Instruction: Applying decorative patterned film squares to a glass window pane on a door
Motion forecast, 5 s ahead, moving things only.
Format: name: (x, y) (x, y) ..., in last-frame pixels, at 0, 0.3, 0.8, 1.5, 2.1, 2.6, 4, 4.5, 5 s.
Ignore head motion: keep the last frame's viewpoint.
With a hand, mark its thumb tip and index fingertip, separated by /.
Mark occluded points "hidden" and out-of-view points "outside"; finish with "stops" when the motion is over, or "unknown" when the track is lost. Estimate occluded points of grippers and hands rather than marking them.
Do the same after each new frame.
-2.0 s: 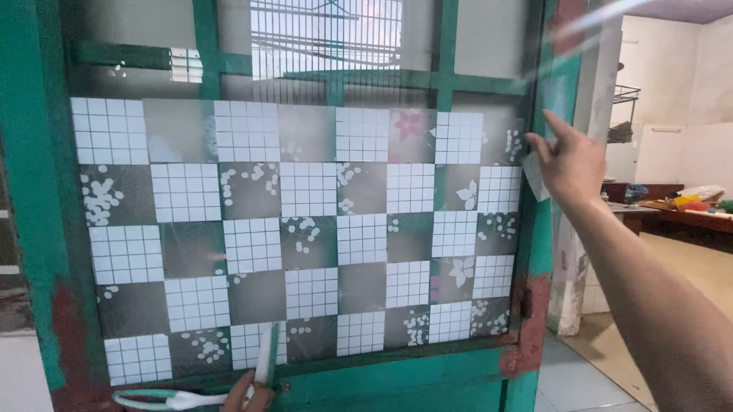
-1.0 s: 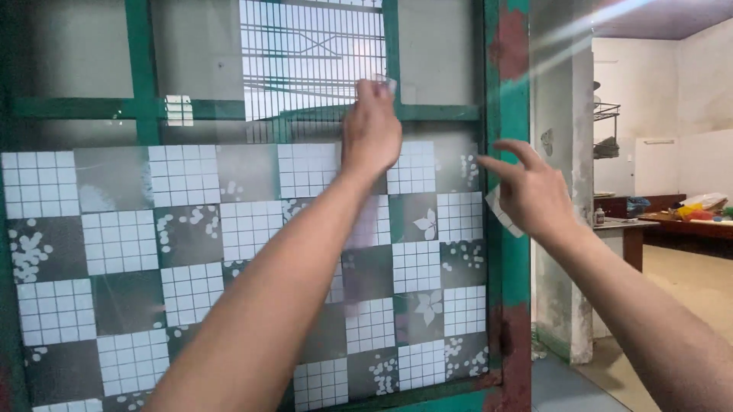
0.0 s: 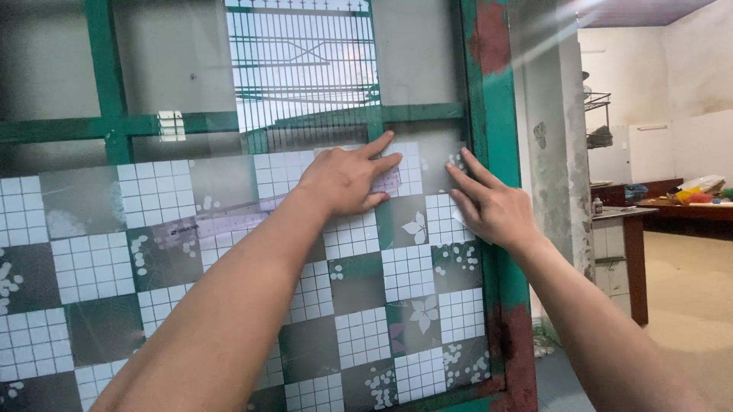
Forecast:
translucent purple ruler: (273, 209) (296, 199) (341, 197) (355, 183) (356, 179) (296, 153) (293, 170) (297, 189) (300, 208)
small folded white paper: (467, 219) (471, 219) (472, 220) (473, 221) (475, 222) (483, 212) (490, 234) stops
left hand: (386, 197)/(397, 160) (414, 168)/(411, 152) (444, 150)/(434, 139) (462, 157)/(464, 143) (472, 154)/(472, 144) (416, 97)/(405, 101) (395, 185)/(396, 105) (413, 229)/(409, 145) (414, 226)/(411, 143)
right hand: (455, 189)/(444, 166) (463, 187)/(452, 160) (469, 193)/(463, 167) (481, 194)/(474, 177) (472, 201)/(474, 177) (463, 207)/(471, 169) (457, 232)/(457, 209) (461, 229)/(456, 211) (462, 228)/(458, 208)

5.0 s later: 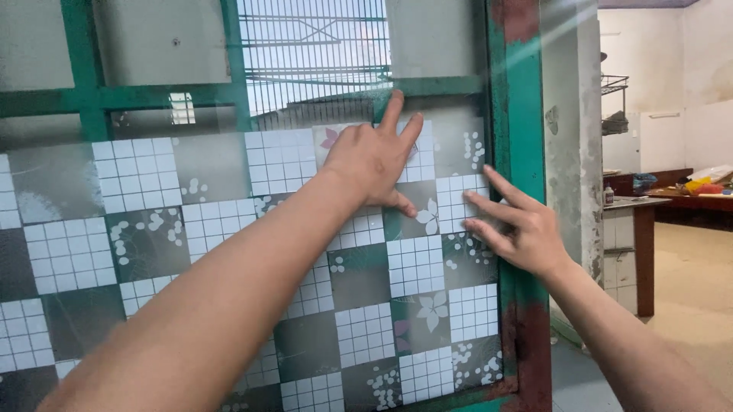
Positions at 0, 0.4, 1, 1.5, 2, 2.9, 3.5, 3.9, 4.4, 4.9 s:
translucent purple ruler: (289, 197) (293, 215) (286, 211) (278, 203) (275, 203) (284, 192) (279, 189) (281, 189) stops
small folded white paper: (502, 227) (497, 257) (490, 299) (474, 268) (473, 268) (469, 219) (466, 203) stops
left hand: (417, 218)/(416, 123) (409, 214)/(414, 124) (407, 214)/(412, 124) (402, 163)/(412, 119) (397, 160)/(417, 129) (400, 164)/(417, 138) (398, 162)/(420, 138) (400, 164)/(422, 139) stops
right hand: (471, 220)/(467, 198) (481, 273)/(472, 260) (478, 270)/(469, 257) (467, 232)/(456, 213) (464, 235)/(455, 213) (466, 177)/(460, 154) (459, 162)/(456, 140) (460, 160)/(458, 136) stops

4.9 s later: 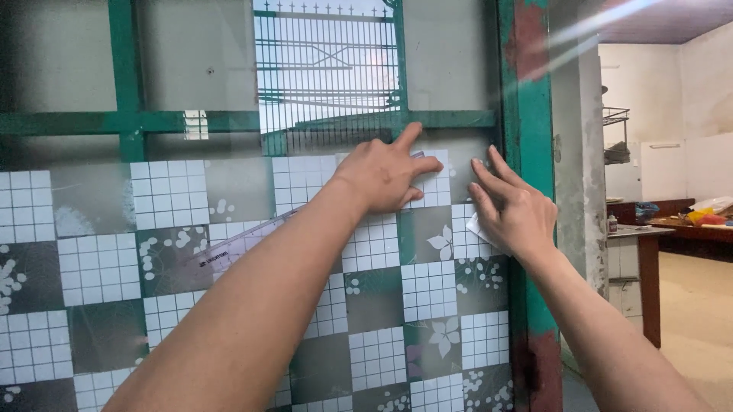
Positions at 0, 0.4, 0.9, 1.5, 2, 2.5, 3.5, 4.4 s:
small folded white paper: (478, 227) (479, 227) (480, 228) (500, 280) (498, 278) (446, 240) (488, 239) (497, 283)
left hand: (420, 191)/(441, 166) (422, 187)/(441, 164) (421, 187)/(441, 165) (425, 189)/(445, 164) (428, 212)/(450, 160) (426, 202)/(446, 164) (427, 195)/(448, 161) (430, 195)/(451, 159)
right hand: (474, 184)/(472, 162) (475, 187)/(474, 165) (476, 187)/(475, 164) (488, 243)/(479, 228) (489, 239)/(479, 225) (452, 246)/(444, 232) (483, 192)/(485, 172) (484, 240)/(477, 226)

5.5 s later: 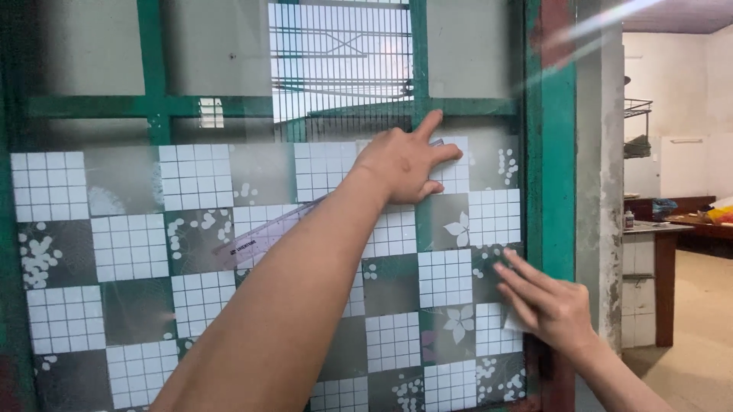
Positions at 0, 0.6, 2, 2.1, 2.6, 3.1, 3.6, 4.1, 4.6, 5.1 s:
small folded white paper: (515, 322) hidden (534, 350) (535, 351) (535, 350) (528, 357) hidden hidden hidden hidden
right hand: (502, 285)/(497, 269) (458, 300)/(452, 280) (501, 326)/(496, 291) (502, 326)/(495, 295) (502, 324)/(498, 295) (500, 328)/(488, 309) (469, 360)/(455, 338) (440, 376)/(418, 360) (419, 365)/(406, 347) (416, 365)/(404, 348)

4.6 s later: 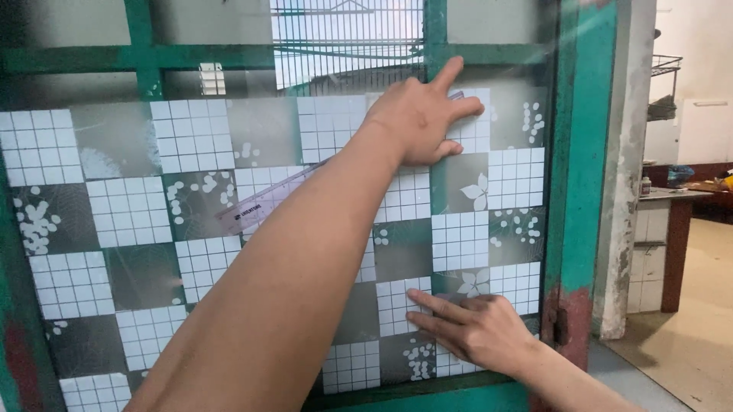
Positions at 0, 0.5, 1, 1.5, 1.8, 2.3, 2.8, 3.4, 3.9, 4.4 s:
small folded white paper: hidden hidden hidden (406, 337) (404, 342) (409, 316) (414, 290) (435, 286) (457, 318) hidden
left hand: (459, 149)/(471, 114) (460, 150)/(473, 114) (461, 149)/(475, 115) (460, 150)/(473, 115) (458, 150)/(471, 116) (457, 150)/(472, 114) (458, 149)/(475, 113) (421, 126)/(470, 118) stops
right hand: (424, 331)/(411, 314) (421, 331)/(409, 315) (379, 304)/(363, 276) (369, 305)/(356, 272) (367, 307)/(355, 274) (357, 287)/(361, 243) (387, 259)/(396, 202) (409, 255)/(411, 199) (432, 275)/(428, 236) (484, 369)/(455, 352)

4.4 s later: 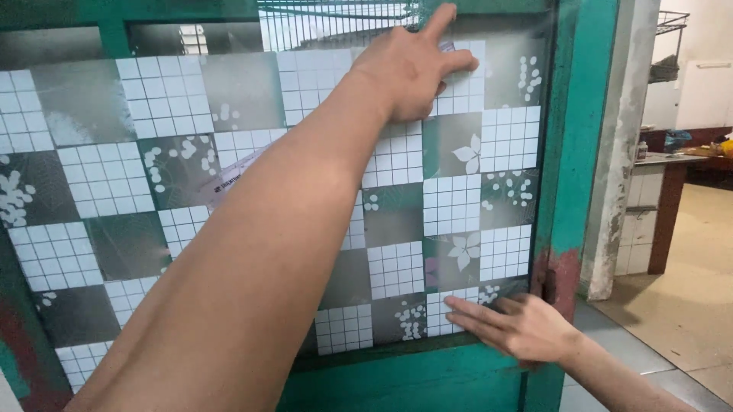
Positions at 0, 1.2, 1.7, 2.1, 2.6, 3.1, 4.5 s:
translucent purple ruler: (323, 124) (350, 134) hidden hidden hidden (328, 339) hidden
small folded white paper: hidden hidden hidden (518, 373) (489, 344) (489, 343) (484, 344)
left hand: (411, 85)/(470, 67) (477, 68)/(492, 29) (445, 310)/(441, 315) (452, 318)/(455, 314) (438, 333)/(440, 339) (424, 298)/(422, 301) (391, 300)/(408, 261)
right hand: (476, 328)/(448, 313) (477, 333)/(448, 322) (478, 343)/(458, 317) (480, 354)/(462, 328) (452, 315)/(438, 274) (456, 313)/(437, 284) (449, 323)/(435, 287)

